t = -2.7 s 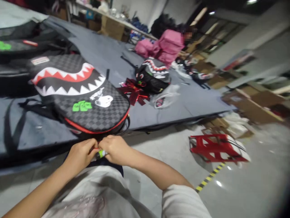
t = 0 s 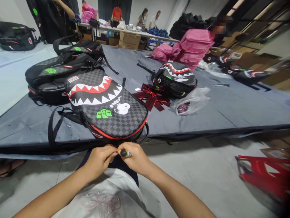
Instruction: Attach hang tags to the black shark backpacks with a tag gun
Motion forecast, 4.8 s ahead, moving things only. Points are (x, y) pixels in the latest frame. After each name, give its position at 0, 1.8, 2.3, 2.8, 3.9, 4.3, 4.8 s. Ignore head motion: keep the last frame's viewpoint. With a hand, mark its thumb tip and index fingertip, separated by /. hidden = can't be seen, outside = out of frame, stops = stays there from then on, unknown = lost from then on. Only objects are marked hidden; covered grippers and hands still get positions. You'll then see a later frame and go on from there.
black checkered shark backpack: (106, 104) hidden hidden (186, 63) stops
black checkered shark backpack: (51, 79) (51, 79) (72, 79) (86, 96) (108, 136) (103, 135) (104, 136)
green pen-shaped tool: (126, 154) hidden hidden (163, 106) (126, 134) (134, 143) (138, 147)
yellow-edged hang tag with red loop: (115, 154) hidden hidden (159, 76) stops
left hand: (115, 154)/(116, 155) (132, 45)/(126, 34) (85, 89)/(77, 78) (105, 105)/(101, 97) (115, 125)/(119, 120) (129, 119)/(124, 114) (115, 113)/(105, 106)

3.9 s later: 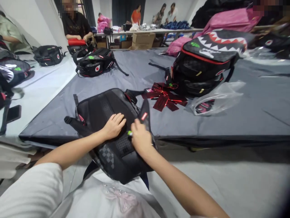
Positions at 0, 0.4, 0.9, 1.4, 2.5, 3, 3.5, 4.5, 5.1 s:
black checkered shark backpack: (113, 133) (108, 133) (108, 134) (103, 131) (100, 124) (100, 123) (100, 124) (106, 127) (112, 143)
green pen-shaped tool: (130, 133) (140, 143) (143, 147) (138, 117) (140, 116) (140, 115) (140, 116) (138, 126) (123, 139)
left hand: (121, 124)/(124, 119) (134, 119)/(130, 114) (119, 112)/(112, 106) (125, 124)/(122, 116) (127, 123)/(124, 121) (128, 123)/(124, 120) (127, 123)/(124, 121) (122, 122)/(114, 118) (115, 116)/(118, 102)
right hand: (135, 134)/(131, 126) (143, 141)/(143, 131) (143, 142)/(145, 133) (135, 109)/(132, 114) (130, 114)/(131, 118) (130, 113)/(131, 118) (131, 113)/(132, 117) (127, 121)/(130, 109) (118, 133)/(114, 127)

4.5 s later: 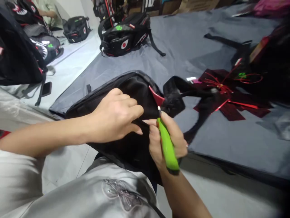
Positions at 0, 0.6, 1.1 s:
black checkered shark backpack: (120, 124) (123, 140) (121, 140)
green pen-shaped tool: (167, 144) (138, 147) (146, 133)
left hand: (142, 128)/(130, 119) (133, 111)/(141, 92) (130, 115)/(141, 90)
right hand: (148, 128)/(160, 114) (133, 135)/(129, 128) (138, 129)/(140, 116)

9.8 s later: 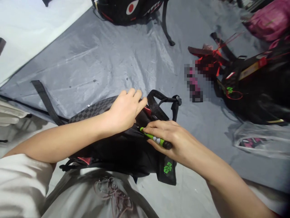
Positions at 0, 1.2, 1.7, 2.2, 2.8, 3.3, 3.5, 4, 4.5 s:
black checkered shark backpack: (116, 139) (116, 138) (115, 138) (114, 139) (114, 139) (114, 148) (109, 155) (114, 151) (103, 147)
green pen-shaped tool: (155, 138) (153, 138) (153, 137) (149, 136) (150, 137) (142, 145) (151, 174) (140, 99) (131, 102)
left hand: (137, 118)/(143, 101) (136, 116)/(143, 100) (136, 117)/(142, 101) (136, 114)/(142, 101) (136, 116)/(142, 101) (132, 122)/(142, 102) (124, 125)/(134, 105) (117, 122)/(125, 97) (109, 121)/(115, 96)
right hand: (147, 137)/(139, 132) (147, 137)/(142, 131) (147, 136)/(142, 130) (146, 135)/(141, 130) (146, 135)/(141, 130) (137, 142)/(132, 135) (142, 173)/(142, 154) (121, 124)/(124, 109) (114, 122)/(114, 107)

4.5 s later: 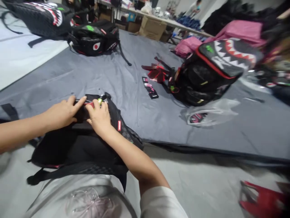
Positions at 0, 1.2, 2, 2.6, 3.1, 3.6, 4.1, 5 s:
black checkered shark backpack: (82, 139) (82, 139) (81, 138) (79, 138) (78, 140) (77, 142) (73, 137) (80, 142)
green pen-shaped tool: (100, 101) (87, 120) (79, 123) (81, 123) (78, 124) (79, 125) (81, 124) (84, 125)
left hand: (85, 116)/(87, 97) (73, 114)/(78, 97) stops
right hand: (90, 118)/(88, 105) (84, 121)/(80, 119) (77, 124)/(74, 120) (79, 124)/(77, 120) (77, 125)/(74, 121) (78, 124)/(75, 120) stops

